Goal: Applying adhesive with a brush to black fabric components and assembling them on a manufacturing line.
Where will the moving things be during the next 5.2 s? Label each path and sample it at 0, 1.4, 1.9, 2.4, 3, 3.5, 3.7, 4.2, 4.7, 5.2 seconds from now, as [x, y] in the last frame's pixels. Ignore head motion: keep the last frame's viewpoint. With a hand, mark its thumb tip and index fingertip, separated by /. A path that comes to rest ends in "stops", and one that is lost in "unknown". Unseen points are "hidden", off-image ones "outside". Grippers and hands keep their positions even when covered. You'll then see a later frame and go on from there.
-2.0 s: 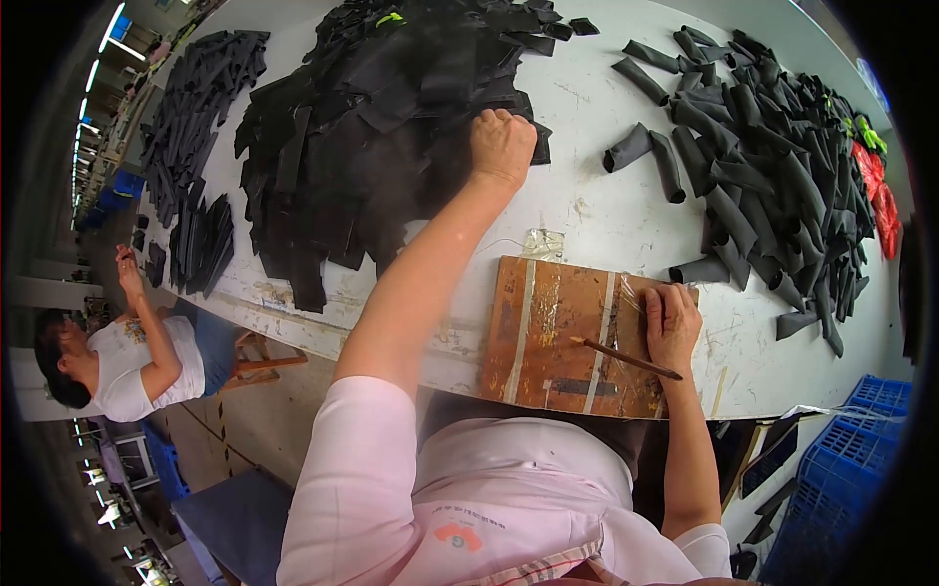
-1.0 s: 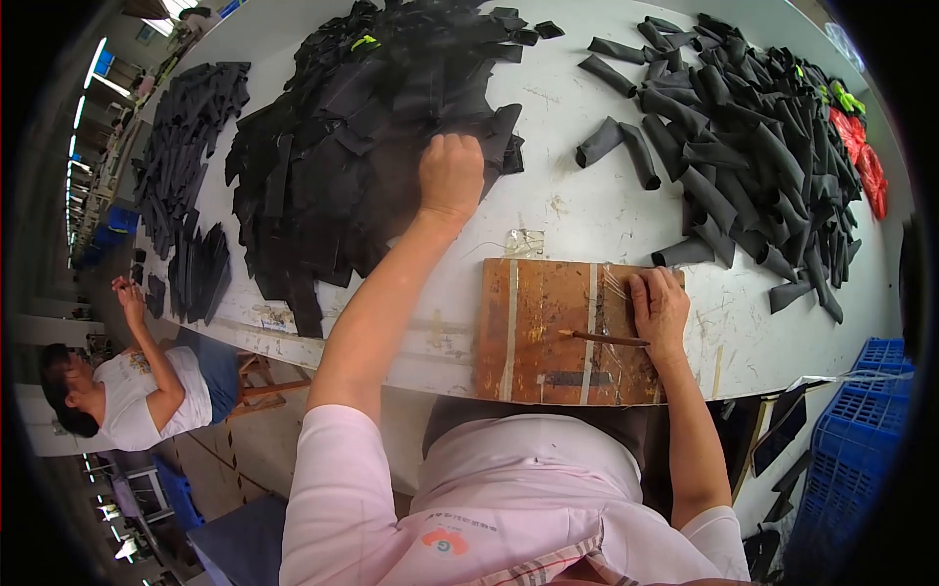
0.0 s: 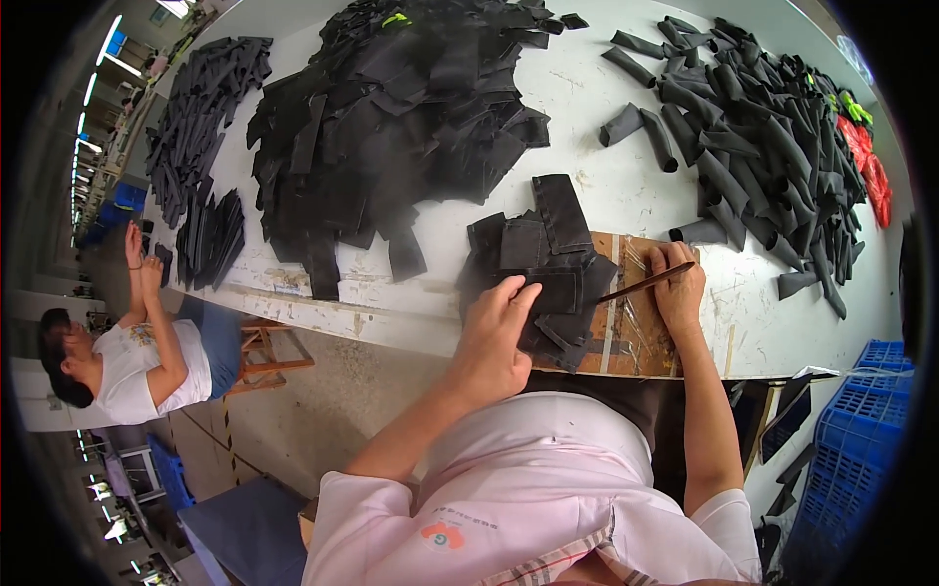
black fabric sleeve: [546, 290] [605, 379] [619, 380] [611, 374] [585, 376] [595, 370] [588, 363] [613, 420] [602, 374] [638, 448]
left hand: [512, 337]/[531, 287] [580, 413]/[591, 345] [567, 405]/[576, 379] [563, 391]/[563, 379] [579, 382]/[579, 376] [587, 386]/[592, 358] [576, 358]/[580, 335] [603, 442]/[638, 387] [588, 379]/[596, 368] [609, 424]/[679, 367]
right hand: [657, 250]/[663, 257] [596, 384]/[586, 370] [640, 365]/[626, 355] [622, 363]/[615, 359] [589, 391]/[599, 375] [603, 373]/[608, 372] [606, 374]/[605, 378] [638, 399]/[634, 391] [609, 388]/[620, 387] [667, 398]/[664, 394]

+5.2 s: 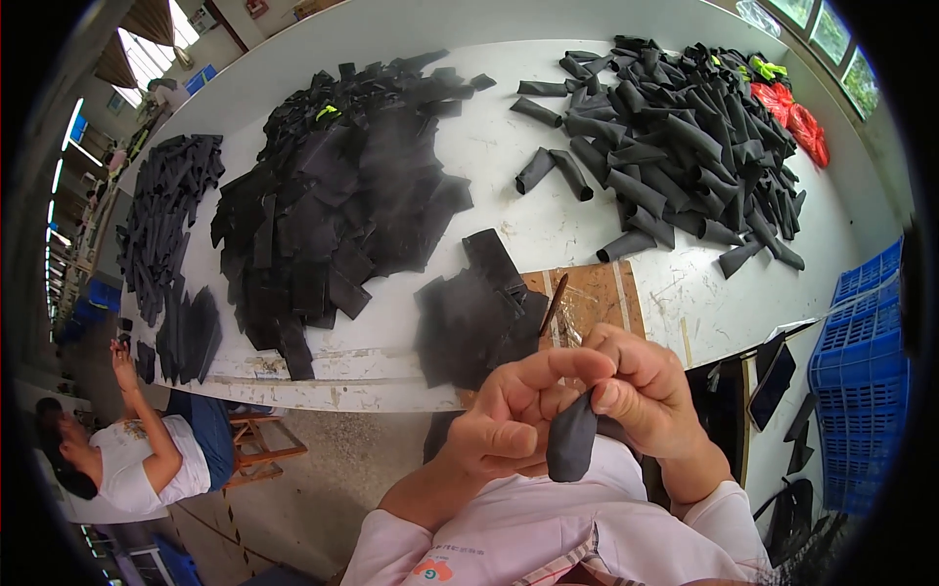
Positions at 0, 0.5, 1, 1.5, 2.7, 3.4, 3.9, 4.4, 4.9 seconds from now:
black fabric sleeve: [572, 435] [549, 317] [547, 296] [536, 312] [542, 306] [536, 300] [551, 297] [556, 301] [582, 291]
left hand: [531, 416]/[587, 358] [524, 301]/[539, 273] [516, 291]/[531, 258] [505, 304]/[525, 279] [542, 305]/[521, 262] [541, 317]/[541, 296] [575, 303]/[571, 295] [569, 298]/[564, 281] [585, 288]/[581, 276]
right hand: [585, 386]/[594, 387] [572, 288]/[575, 317] [560, 266]/[559, 296] [551, 287]/[554, 312] [548, 280]/[549, 307] [546, 328]/[564, 316] [547, 323]/[556, 320] [544, 328]/[555, 320] [561, 314]/[566, 327]

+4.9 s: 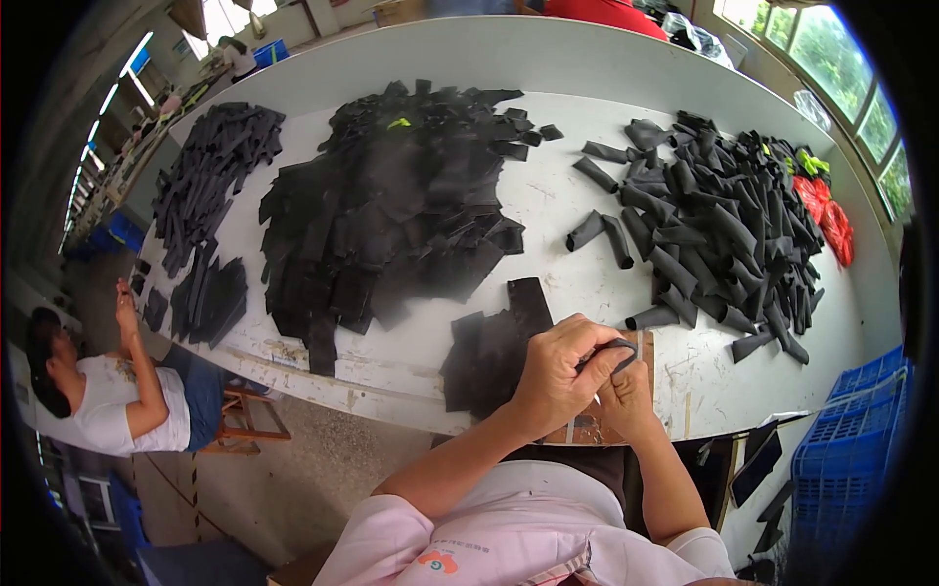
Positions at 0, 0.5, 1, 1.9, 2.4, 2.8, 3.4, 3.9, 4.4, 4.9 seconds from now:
black fabric sleeve: [613, 353] [634, 347] [644, 336] [645, 341] [603, 340] [591, 354] [614, 314] hidden hidden hidden
black fabric sleeve: [528, 303] [528, 303] [528, 303] [528, 303] [528, 303] [528, 303] [528, 303] [526, 293] [551, 441] [560, 469]
left hand: [619, 352]/[618, 341] [634, 342]/[632, 329] [642, 342]/[637, 325] [635, 331]/[631, 330] [579, 319]/[584, 319] [589, 341]/[595, 331] [522, 279]/[519, 272] [506, 267]/[496, 266] [531, 439]/[519, 406] [543, 441]/[546, 428]
right hand: [588, 370]/[589, 382] [612, 360]/[604, 352] [621, 367]/[633, 363] [617, 365]/[631, 368] [602, 361]/[611, 362] [576, 379]/[600, 379] [617, 336]/[622, 345] [608, 395]/[598, 411] [561, 437]/[577, 427] [564, 459]/[567, 454]

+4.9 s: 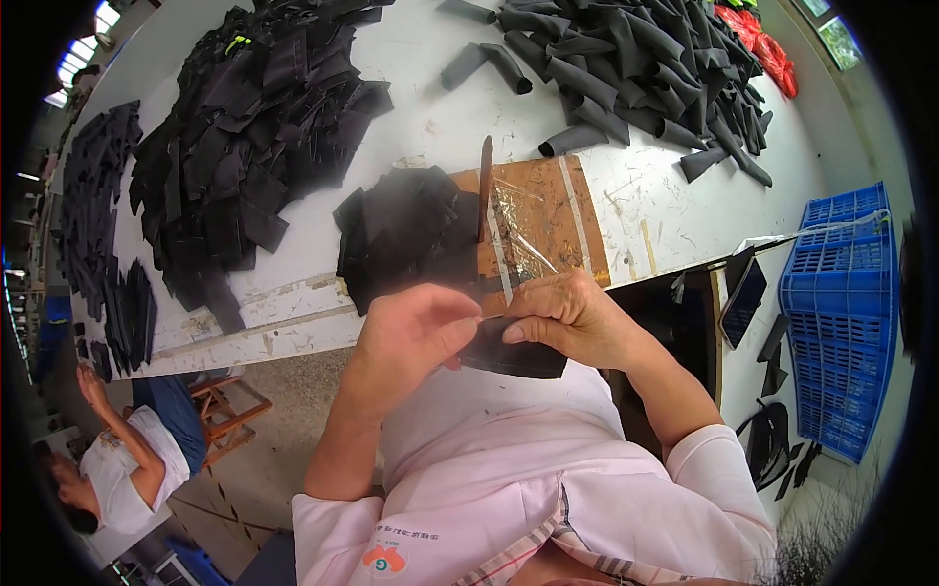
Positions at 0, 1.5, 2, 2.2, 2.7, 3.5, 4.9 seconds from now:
black fabric sleeve: [511, 349] [477, 266] [496, 343] [487, 306] [472, 283] [458, 203] [492, 198]
left hand: [468, 321]/[470, 303] [438, 314]/[430, 288] [491, 360]/[490, 297] [485, 306]/[482, 278] [427, 206]/[494, 119] [437, 187]/[450, 163] [528, 178]/[528, 168]
right hand: [506, 338]/[509, 329] [472, 312]/[474, 324] [501, 310]/[496, 323] [497, 297]/[512, 294] [522, 171]/[534, 201] [479, 166]/[484, 207] [484, 223]/[493, 213]

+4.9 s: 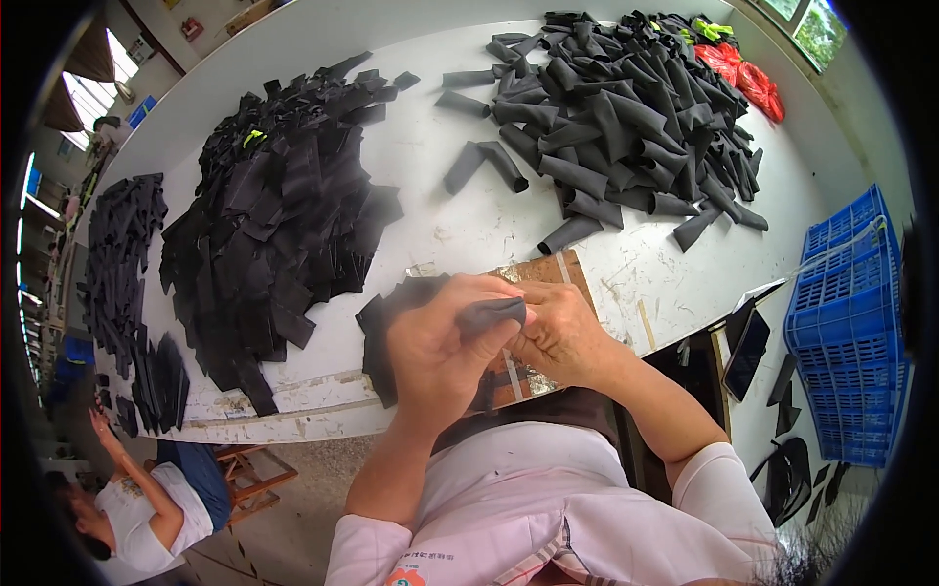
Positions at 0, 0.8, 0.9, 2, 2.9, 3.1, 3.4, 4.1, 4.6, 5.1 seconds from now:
black fabric sleeve: [491, 315] [493, 317] [492, 318] [472, 325] [591, 87] hidden hidden hidden hidden hidden
left hand: [515, 312]/[516, 300] [501, 311]/[511, 312] [505, 313]/[513, 309] [436, 321]/[444, 309] [422, 314]/[396, 286] [445, 346]/[417, 315] [415, 343]/[407, 335] [465, 389]/[479, 369] [476, 420]/[486, 402] [484, 419]/[485, 412]
right hand: [485, 340]/[494, 328] [482, 345]/[492, 331] [484, 344]/[494, 329] [479, 349]/[506, 332] [574, 141]/[563, 181] [577, 252]/[566, 268] [515, 373]/[520, 374] [506, 402]/[500, 392] [526, 389]/[514, 399] [518, 403]/[507, 395]

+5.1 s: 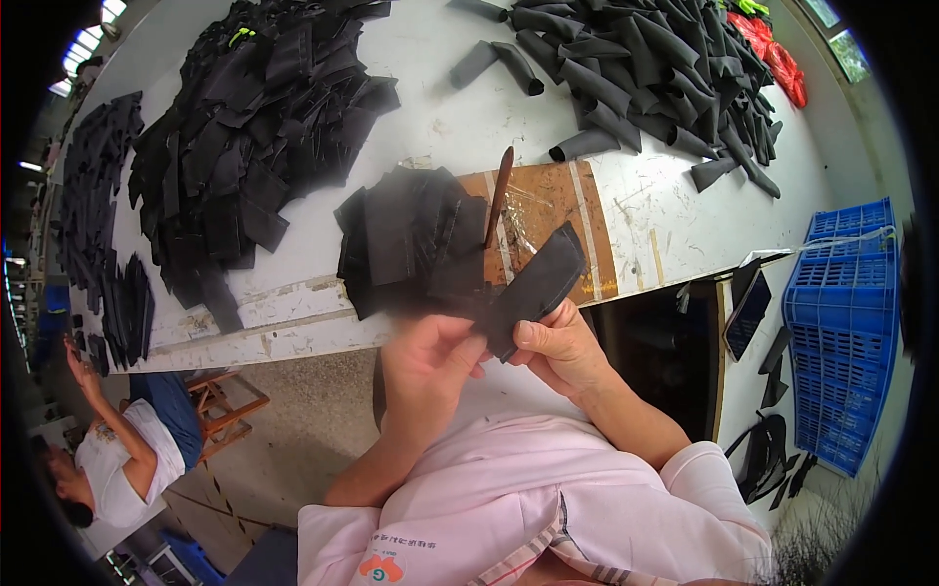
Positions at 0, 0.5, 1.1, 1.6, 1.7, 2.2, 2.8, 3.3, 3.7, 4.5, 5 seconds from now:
black fabric sleeve: [531, 289] [526, 299] [512, 302] [497, 314] [489, 310] [494, 305] [512, 338] [449, 185] [437, 141] [501, 205] [497, 200]
left hand: [478, 338]/[480, 330] [485, 339]/[486, 335] [475, 328]/[477, 322] [486, 341]/[480, 331] [475, 332]/[471, 322] [480, 330]/[477, 296] [508, 347]/[504, 306] [391, 174]/[448, 94] [403, 156]/[416, 115] [474, 201]/[462, 167] [487, 204]/[488, 186]
right hand: [521, 321]/[506, 311] [524, 314]/[503, 312] [504, 311]/[494, 325] [494, 349]/[501, 317] [492, 335]/[496, 317] [517, 326]/[515, 339] [539, 314]/[535, 324] [495, 140]/[521, 186] [482, 132]/[492, 181] [504, 173]/[499, 215] [492, 236]/[514, 218]

